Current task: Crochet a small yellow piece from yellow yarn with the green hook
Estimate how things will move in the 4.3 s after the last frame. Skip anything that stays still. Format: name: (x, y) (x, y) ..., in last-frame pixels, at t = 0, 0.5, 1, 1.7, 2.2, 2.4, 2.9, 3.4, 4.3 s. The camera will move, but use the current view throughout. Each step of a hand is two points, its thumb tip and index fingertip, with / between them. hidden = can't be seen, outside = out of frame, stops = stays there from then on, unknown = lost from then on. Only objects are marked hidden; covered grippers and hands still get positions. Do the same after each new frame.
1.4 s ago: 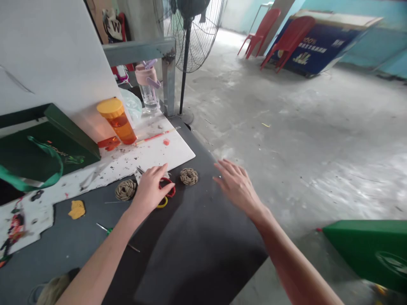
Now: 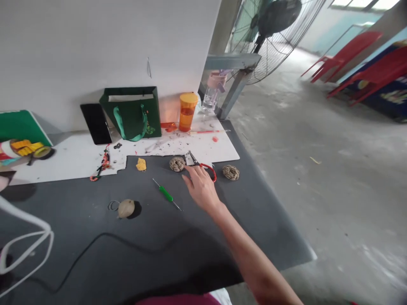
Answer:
brown crocheted flower: (177, 164) (172, 167) (153, 203) (138, 207) (141, 202) (141, 204) (143, 209) (139, 203) (140, 205)
right hand: (186, 175)/(183, 171) (174, 166)/(172, 162) (157, 197)/(158, 193) (147, 200)/(148, 199) (149, 200)/(151, 195) (145, 207)/(147, 198) (152, 209)/(147, 205) (153, 205)/(149, 196) (146, 205)/(148, 205)

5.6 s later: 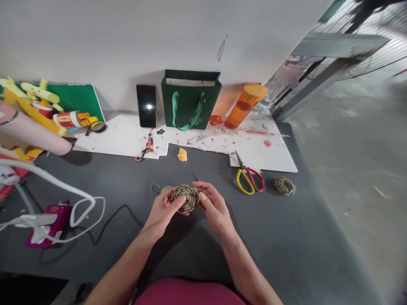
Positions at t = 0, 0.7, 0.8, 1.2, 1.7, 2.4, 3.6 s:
brown crocheted flower: (185, 198) (184, 204) (184, 204) (186, 207) (184, 201) (186, 197) (193, 197)
left hand: (188, 195)/(188, 194) (193, 202)/(189, 200) (193, 201)/(189, 200) (196, 208)/(192, 202) (191, 203)/(189, 194) (188, 193)/(188, 189) (191, 198)/(188, 185)

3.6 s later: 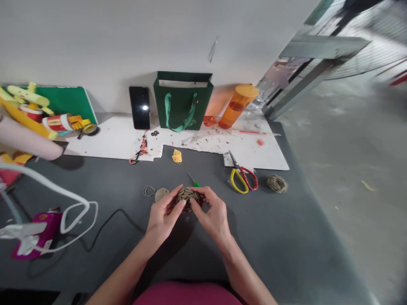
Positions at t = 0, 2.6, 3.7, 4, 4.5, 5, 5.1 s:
brown crocheted flower: (188, 199) (287, 203) stops
red and yellow scissors: (241, 175) (220, 145) (227, 149) stops
beige yarn ball: (162, 195) (162, 195) (163, 192) (168, 190) (158, 187) stops
dark green gift bag: (182, 103) (182, 103) (182, 103) (182, 103) (174, 105) (179, 125) (179, 126)
right hand: (193, 199)/(189, 192) (226, 150)/(225, 141) (197, 189)/(196, 187) (176, 195)/(170, 186) (182, 105)/(176, 97) (180, 138)/(176, 140) (181, 141)/(176, 145)

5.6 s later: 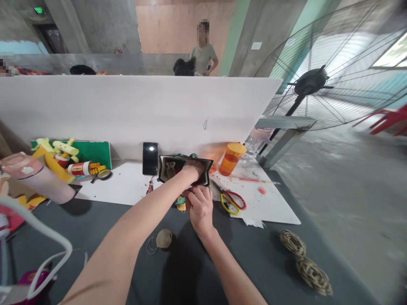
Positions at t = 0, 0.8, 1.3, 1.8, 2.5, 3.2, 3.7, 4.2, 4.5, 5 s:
dark green gift bag: (183, 177) (185, 174) (185, 158) stops
yellow yarn ball: hidden (196, 162) (185, 147) (186, 208) (192, 249) (197, 255) (193, 253) (185, 245) (183, 243) (167, 248)
left hand: (207, 176)/(205, 169) (200, 161)/(198, 164) (184, 142)/(198, 152) (193, 227)/(194, 219) (204, 262)/(197, 257) unknown
right hand: (186, 191)/(182, 195) (189, 183)/(183, 184) (190, 158)/(184, 154) (190, 225)/(185, 204) (195, 275)/(195, 249) (209, 278)/(205, 256) (203, 287)/(202, 250) (196, 265)/(198, 254) (208, 263)/(211, 268) (256, 258)/(255, 263)

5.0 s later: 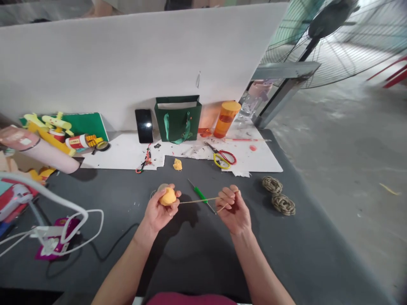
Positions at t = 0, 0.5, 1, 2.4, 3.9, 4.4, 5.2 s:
beige yarn ball: (163, 187) (163, 187) (163, 187) (163, 187) (197, 167) stops
yellow yarn ball: (167, 197) (148, 185) (131, 185) (159, 180) (155, 181) stops
small yellow crochet piece: (177, 164) (177, 164) (177, 164) (177, 164) (177, 164) (177, 165) (183, 196)
left hand: (169, 189)/(172, 188) (144, 176)/(149, 177) (126, 177)/(130, 176) (151, 181)/(146, 170) (194, 236)/(205, 252) (198, 228)/(205, 242) (183, 195)/(181, 206)
right hand: (237, 191)/(236, 196) (257, 186)/(257, 191) (286, 184)/(285, 193) (282, 202)/(277, 204) (196, 168)/(196, 161) (179, 166)/(179, 166) (190, 192)/(184, 193)

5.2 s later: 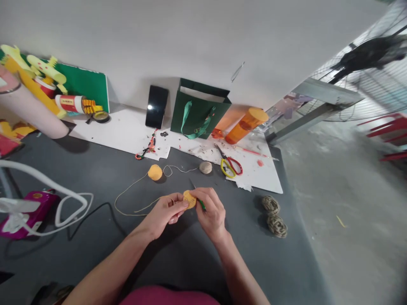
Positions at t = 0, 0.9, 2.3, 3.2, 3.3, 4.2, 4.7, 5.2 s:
small yellow crochet piece: (189, 199) (192, 194) (191, 203) (191, 203) (191, 203) (186, 205) (181, 207) (180, 209)
left hand: (193, 199)/(183, 209) (194, 196)/(190, 200) (189, 195)/(182, 204) (191, 202)/(181, 213) (191, 202)/(181, 213) (182, 206)/(183, 202) (177, 210)/(179, 205) (174, 204)/(176, 203)
right hand: (196, 195)/(189, 194) (193, 196)/(194, 201) (193, 202)/(194, 193) (198, 200)/(201, 196) (198, 200)/(200, 196) (189, 204)/(189, 201) (189, 204)/(184, 202) (184, 205)/(180, 206)

